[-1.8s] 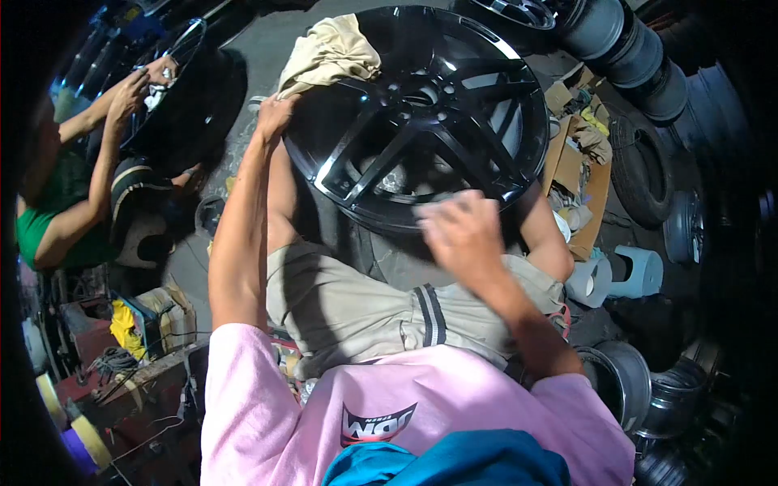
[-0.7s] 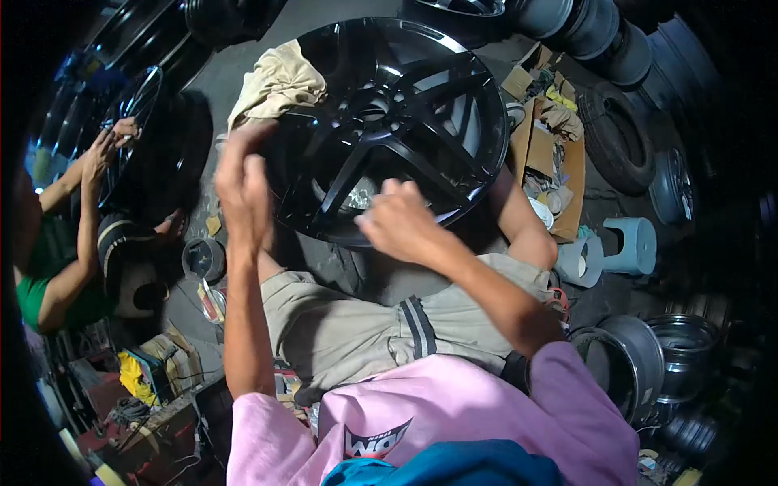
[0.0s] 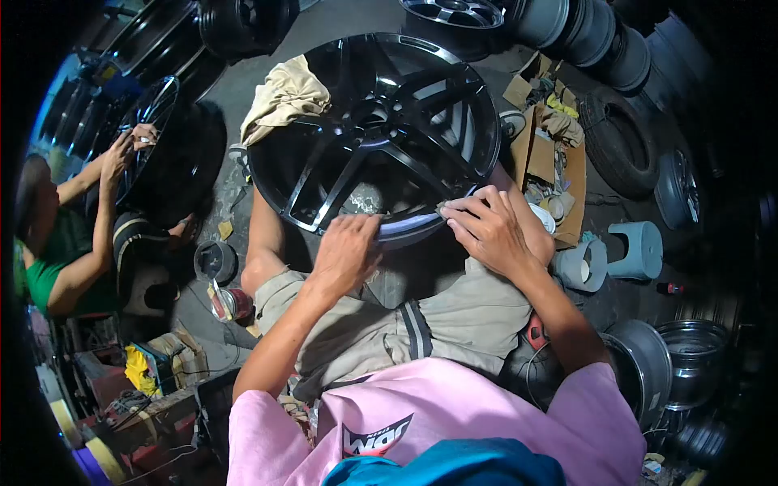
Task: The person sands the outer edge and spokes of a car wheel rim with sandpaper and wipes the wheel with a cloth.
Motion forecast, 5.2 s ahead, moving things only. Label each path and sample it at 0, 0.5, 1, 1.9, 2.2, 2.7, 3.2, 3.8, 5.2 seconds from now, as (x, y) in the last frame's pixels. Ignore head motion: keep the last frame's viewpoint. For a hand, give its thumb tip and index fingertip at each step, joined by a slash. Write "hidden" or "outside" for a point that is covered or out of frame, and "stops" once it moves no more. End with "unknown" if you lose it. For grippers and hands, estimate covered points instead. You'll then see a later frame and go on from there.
small dark sandpaper piece: (444, 208) (432, 213) (398, 233) (331, 239) (439, 218) (506, 170) (510, 174) (401, 172) (409, 161)
left hand: (376, 255)/(380, 216) (347, 280)/(343, 242) (311, 318)/(309, 307) (327, 306)/(324, 302) (327, 293)/(327, 288) (399, 254)/(382, 213) (380, 258)/(374, 216) (248, 138)/(232, 133) (269, 136)/(265, 145)
right hand: (452, 225)/(447, 214) (432, 230)/(431, 218) (401, 245)/(402, 235) (341, 260)/(334, 246) (445, 238)/(443, 224) (513, 158)/(506, 151) (506, 178)/(508, 166) (402, 181)/(408, 172) (400, 166)/(421, 158)

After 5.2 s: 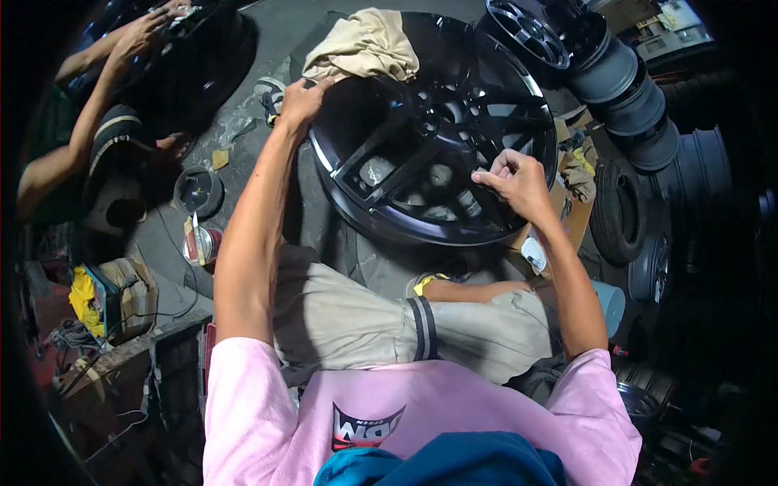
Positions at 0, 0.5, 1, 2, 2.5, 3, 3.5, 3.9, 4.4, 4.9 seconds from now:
small dark sandpaper piece: (483, 174) (444, 130) (448, 139) (391, 181) (452, 144) (456, 150) (565, 224) (559, 220) (548, 229) (549, 223)
left hand: (333, 78)/(316, 84) (332, 79)/(307, 87) (329, 76)/(312, 84) (325, 79)/(301, 86) (330, 78)/(308, 86) (333, 76)/(314, 83) (330, 81)/(305, 83) (446, 223)/(446, 207) (474, 261)/(480, 219) (464, 269)/(465, 258)
right hand: (474, 175)/(494, 176) (446, 155)/(461, 140) (444, 156)/(464, 138) (386, 203)/(408, 178) (443, 166)/(466, 150) (446, 169)/(465, 158) (558, 231)/(575, 233) (556, 220)/(557, 214) (550, 236)/(545, 229) (545, 226)/(545, 223)

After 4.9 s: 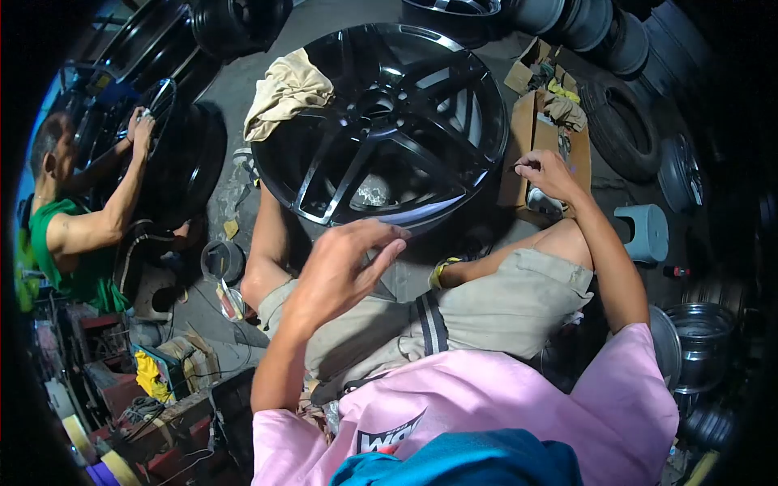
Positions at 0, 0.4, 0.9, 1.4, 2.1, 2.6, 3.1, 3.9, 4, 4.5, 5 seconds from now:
small dark sandpaper piece: (524, 165) (527, 167) (531, 161) (463, 163) (315, 222) (327, 203) (337, 190) (319, 237) (336, 244) (436, 285) (423, 279)
left hand: (398, 246)/(400, 235) (450, 444)/(526, 462) (333, 136)/(364, 91) (302, 242)/(313, 246) (375, 273)/(371, 271) (370, 277)/(365, 275) (372, 274)/(369, 272) (375, 276)/(369, 270) (374, 281)/(370, 269) (432, 329)/(426, 322) (426, 326)/(424, 324)
right hand: (520, 170)/(522, 167) (522, 172)/(525, 170) (528, 162)/(532, 157) (467, 167)/(470, 162) (328, 240)/(312, 226) (339, 223)/(327, 207) (347, 210)/(335, 195) (329, 257)/(318, 243) (339, 274)/(329, 262) (442, 288)/(445, 283) (424, 278)/(425, 271)

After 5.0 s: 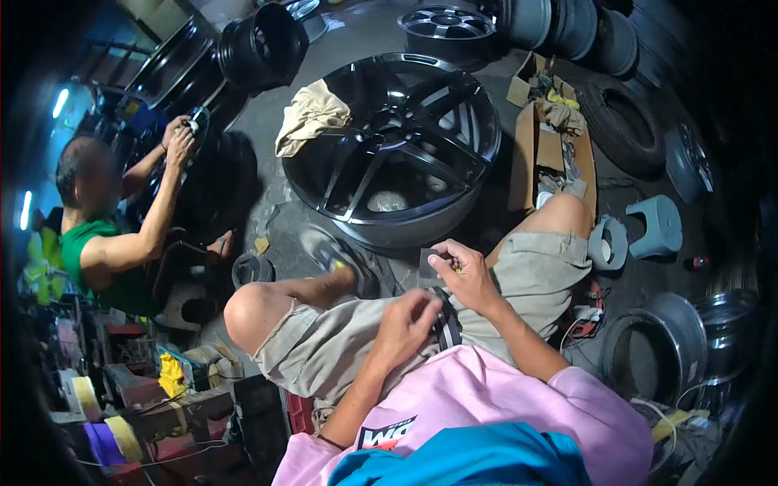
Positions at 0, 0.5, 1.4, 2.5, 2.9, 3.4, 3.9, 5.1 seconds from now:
small dark sandpaper piece: (432, 261) (425, 254) (414, 265) (310, 269) (316, 275) (294, 274) hidden (271, 258)
round plastic water bowl: (252, 271) (252, 271) (252, 271) (252, 271) (252, 271) (252, 271) (252, 274) (280, 260)
left hand: (435, 304)/(434, 304) (445, 299)/(439, 297) (439, 300)/(432, 295) (325, 301)/(324, 291) (282, 287)/(284, 278) (282, 283)/(272, 274) (270, 274)/(270, 273) (269, 273)/(272, 269)
right hand: (432, 259)/(433, 255) (418, 258)/(424, 251) (406, 266)/(411, 263) (305, 273)/(309, 270) (314, 275)/(315, 273) (294, 276)/(293, 271) (263, 270)/(265, 270) (269, 267)/(279, 259)

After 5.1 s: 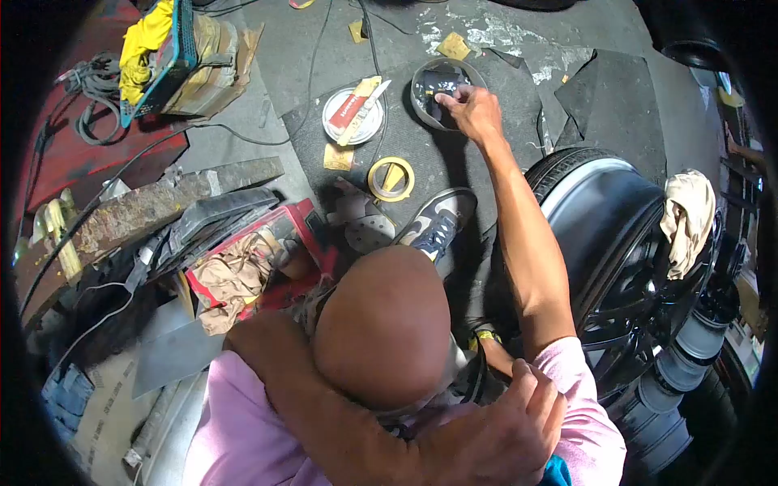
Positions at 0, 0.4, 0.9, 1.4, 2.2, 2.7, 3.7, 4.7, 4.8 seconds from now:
beige cloth: (688, 219) (688, 219) (688, 219) (688, 219) (688, 219) (688, 219) (691, 338) (585, 386) (664, 274)
small dark sandpaper piece: (455, 96) (468, 111) (469, 107) (488, 136) (483, 166) (515, 244) (553, 427) (597, 428) (602, 428)
left hand: (527, 433)/(530, 401) (529, 438)/(529, 406) (529, 440)/(534, 409) (525, 442)/(534, 414) (511, 445)/(525, 418) (541, 441)/(561, 416) (657, 362)/(647, 354) (604, 365)/(628, 353) (694, 278)/(703, 246)
right hand: (438, 98)/(456, 108) (460, 101)/(459, 104) (465, 100)/(464, 106) (475, 130)/(481, 125) (473, 158)/(479, 148) (489, 227)/(497, 223) (556, 419)/(563, 412) (589, 426)/(591, 403) (604, 441)/(609, 417)

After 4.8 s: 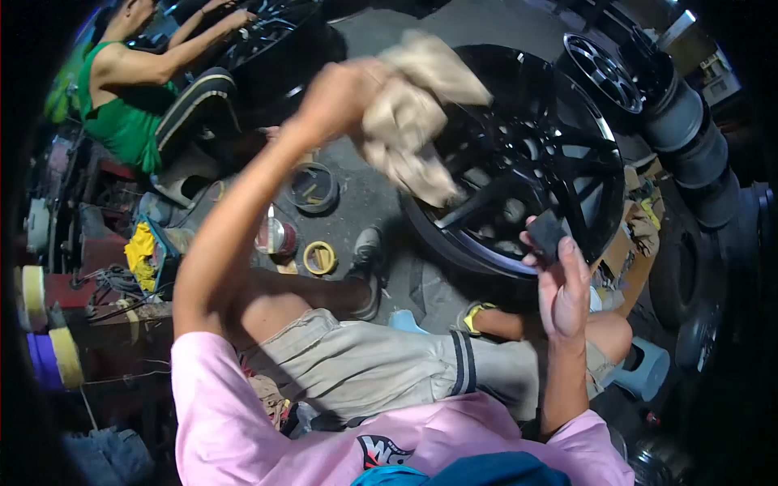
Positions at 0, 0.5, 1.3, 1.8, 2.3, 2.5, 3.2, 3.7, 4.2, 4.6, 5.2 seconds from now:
beige cloth: (411, 115) (425, 69) stops
small dark sandpaper piece: (546, 234) (458, 216) (441, 226) (439, 227) (438, 229) (442, 225) (447, 214) (451, 213) (461, 212) (465, 208) (443, 223)
left hand: (398, 90)/(389, 77) (421, 94)/(393, 76) (431, 89)/(406, 89) stops
right hand: (570, 239)/(540, 220) (465, 235)/(458, 211) (450, 245)/(445, 222) (452, 246)/(444, 222) (450, 248)/(442, 226) (452, 247)/(445, 224) (454, 236)/(452, 212) (458, 235)/(459, 210) (470, 232)/(466, 208) (478, 234)/(465, 206) (452, 246)/(441, 230)

